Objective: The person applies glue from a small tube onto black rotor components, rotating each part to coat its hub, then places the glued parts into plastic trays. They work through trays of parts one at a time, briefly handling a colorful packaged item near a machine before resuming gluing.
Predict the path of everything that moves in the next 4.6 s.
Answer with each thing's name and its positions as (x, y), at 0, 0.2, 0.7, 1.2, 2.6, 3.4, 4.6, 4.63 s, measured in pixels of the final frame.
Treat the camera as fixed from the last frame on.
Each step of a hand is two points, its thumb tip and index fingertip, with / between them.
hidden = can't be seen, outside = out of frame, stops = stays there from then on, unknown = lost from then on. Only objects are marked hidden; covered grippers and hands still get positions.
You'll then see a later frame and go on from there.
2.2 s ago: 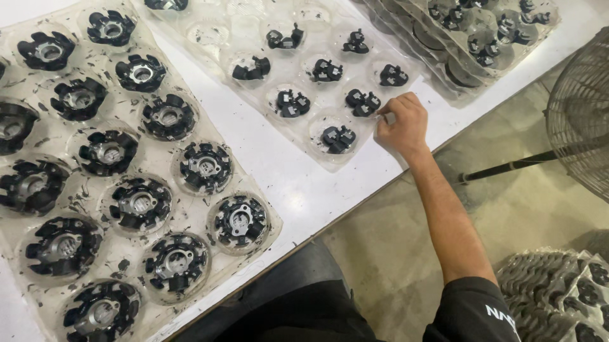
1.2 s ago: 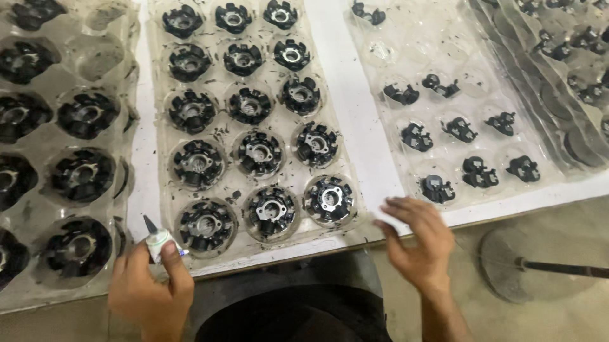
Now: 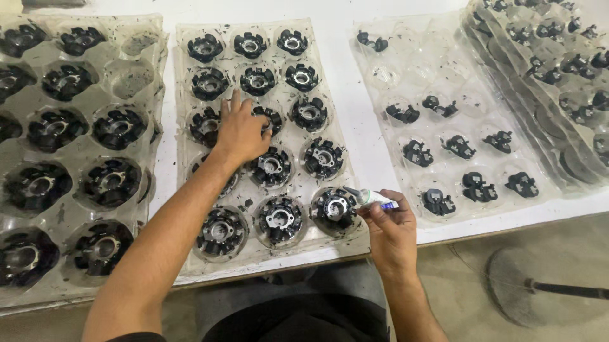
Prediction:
small white and blue glue tube: (374, 199) (372, 202) (366, 202) (370, 203) (313, 185) (309, 214) (316, 217) (316, 217)
black rotor with metal hub: (209, 83) (209, 83) (209, 83) (206, 81) (246, 162) (256, 184) (254, 191) (254, 191)
left hand: (270, 134)/(266, 124) (276, 133)/(261, 129) (252, 117)/(245, 112) (229, 85)/(202, 78) (211, 153)/(240, 128) (236, 175)/(261, 154) (215, 186)/(241, 164) (216, 185)/(242, 164)
right hand: (376, 207)/(382, 192) (372, 210)/(378, 196) (368, 207)/(373, 193) (369, 210)/(376, 195) (310, 192)/(323, 189) (317, 217)/(320, 226) (321, 217)/(328, 231) (323, 217)/(328, 231)

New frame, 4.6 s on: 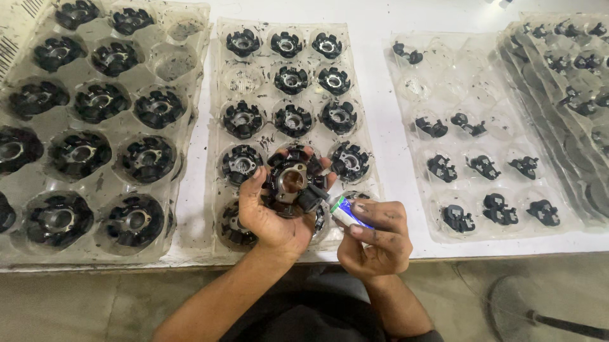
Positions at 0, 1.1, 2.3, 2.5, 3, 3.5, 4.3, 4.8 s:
small white and blue glue tube: (346, 213) (383, 205) (392, 203) (394, 193) (347, 218) (338, 242) (343, 240) (349, 234)
black rotor with metal hub: (292, 181) (253, 110) (245, 78) stops
black rotor with metal hub: (292, 120) (292, 120) (299, 121) (299, 150) (275, 191) (293, 205) (290, 200) (297, 204)
left hand: (258, 170)/(284, 154) (224, 93)/(245, 91) (313, 127)/(294, 117) (285, 141)/(293, 149) (255, 192)/(275, 158) (283, 207)/(303, 182) (266, 192)/(290, 172) (266, 191)/(292, 177)
right hand: (352, 214)/(359, 226) (378, 209)/(400, 215) (395, 210)/(411, 205) (390, 204)/(410, 198) (342, 222)/(361, 227) (347, 247)/(348, 255) (351, 245)/(351, 251) (353, 238)/(357, 246)

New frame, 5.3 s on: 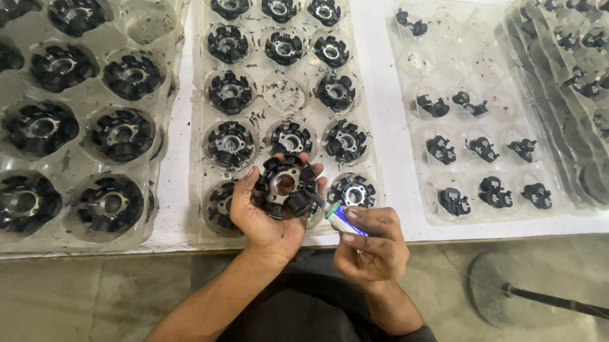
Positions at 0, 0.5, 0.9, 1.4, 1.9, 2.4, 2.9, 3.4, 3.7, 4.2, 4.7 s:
small white and blue glue tube: (343, 219) (345, 208) (375, 217) (394, 217) (405, 215) (360, 203) (351, 230) (350, 229) (351, 229) (355, 225) (354, 218)
black rotor with metal hub: (285, 185) (287, 174) (285, 81) (285, 92) stops
black rotor with metal hub: (284, 48) (284, 48) (284, 48) (288, 46) (322, 79) (296, 157) (311, 191) (312, 186) (308, 184) (300, 186) (302, 180)
left hand: (252, 168)/(279, 158) (251, 157)/(280, 150) (272, 48)/(277, 59) (302, 60)/(278, 51) (325, 79)/(311, 88) (271, 152)/(298, 118) (290, 185)/(319, 162) (292, 176)/(319, 157) (286, 172)/(312, 156) (262, 170)/(295, 154) (267, 159)/(300, 152)
right hand: (348, 231)/(353, 234) (344, 213)/(361, 220) (368, 220)/(389, 229) (387, 222)/(407, 228) (397, 219)/(420, 224) (352, 209)/(378, 215) (354, 234)/(360, 247) (355, 237)/(358, 245) (355, 239)/(358, 245) (354, 227)/(364, 242) (357, 229)/(364, 233)

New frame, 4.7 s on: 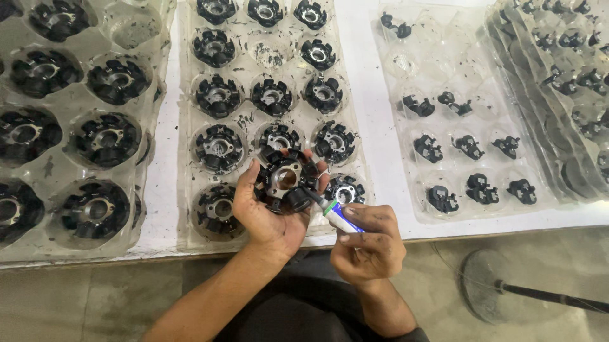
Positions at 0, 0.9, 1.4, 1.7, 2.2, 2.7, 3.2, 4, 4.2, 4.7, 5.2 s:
small white and blue glue tube: (341, 218) (397, 200) (403, 184) (416, 168) (347, 150) (340, 162) (342, 165) (353, 169) (355, 177) (359, 185) (374, 170)
black rotor with metal hub: (286, 180) (275, 52) (270, 50) stops
black rotor with metal hub: (323, 93) (323, 93) (330, 96) (343, 114) (295, 107) (306, 123) (308, 123) (295, 130) (301, 138) (304, 143) (303, 125)
left hand: (252, 161)/(285, 153) (275, 38)/(273, 35) (347, 110)/(327, 90) (345, 123)/(338, 113) (268, 84)/(299, 67) (290, 106)/(315, 90) (289, 102)/(316, 92) (259, 111)/(286, 99) (263, 118)/(294, 106) (264, 121)/(299, 112) (267, 105)/(294, 98)
right hand: (345, 228)/(350, 232) (393, 202)/(413, 211) (403, 189)/(424, 194) (410, 176)/(434, 176) (344, 158)/(362, 165) (348, 175)/(354, 179) (350, 182)/(355, 184) (349, 169)/(367, 187) (356, 179)/(367, 199) (359, 185)/(372, 204) (364, 172)/(387, 187)

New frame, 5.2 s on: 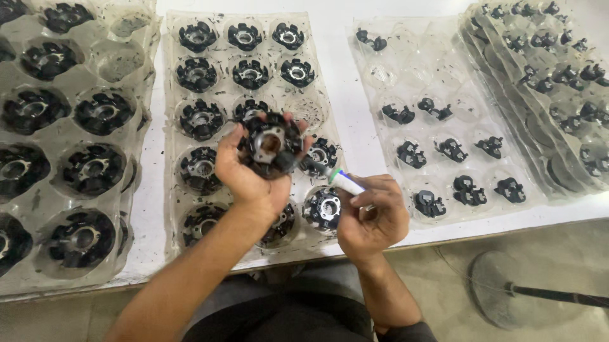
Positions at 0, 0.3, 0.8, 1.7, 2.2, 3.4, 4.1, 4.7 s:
small white and blue glue tube: (346, 182) (381, 196) (400, 203) (346, 196) (330, 236) (328, 230) (329, 232) (357, 221)
black rotor with metal hub: (270, 144) (296, 92) (305, 111) stops
black rotor with metal hub: (297, 72) (297, 72) (301, 70) (256, 166) (272, 193) (259, 194) (269, 200) (268, 171)
left hand: (238, 128)/(264, 119) (285, 67)/(288, 68) (318, 79)/(294, 75) (222, 161)/(250, 130) (254, 192)/(282, 173) (226, 196)/(253, 165) (235, 190)/(265, 175) (242, 157)/(267, 150)
right hand: (338, 185)/(359, 199) (372, 200)/(396, 212) (394, 207)/(413, 217) (340, 207)/(364, 206) (335, 243)/(341, 250) (332, 237)/(339, 246) (329, 230)/(343, 248) (348, 221)/(370, 233)

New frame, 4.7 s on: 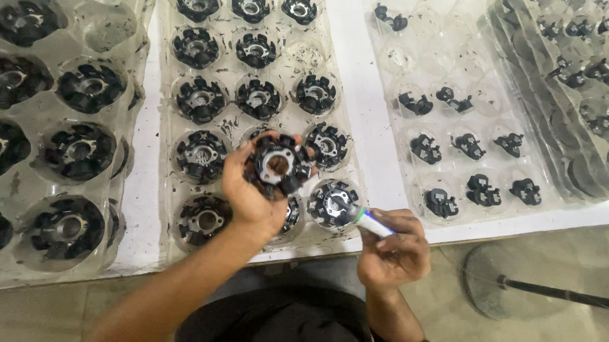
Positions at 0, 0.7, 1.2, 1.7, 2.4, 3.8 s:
small white and blue glue tube: (372, 223) (394, 218) (386, 222) (388, 220) (325, 243) (329, 267)
black rotor with metal hub: (278, 165) (311, 50) (307, 47) stops
black rotor with metal hub: (198, 6) (198, 6) (202, 2) (262, 48) (243, 196) (267, 225)
left hand: (247, 145)/(276, 138) (301, 25)/(304, 23) outside (265, 54)/(241, 37) (203, 205)/(238, 160) (241, 208)/(277, 196)
right hand: (361, 222)/(386, 237) (389, 221)/(405, 232) (379, 225)/(394, 235) (383, 226)/(402, 231) (322, 251)/(340, 258) (329, 259)/(343, 288)

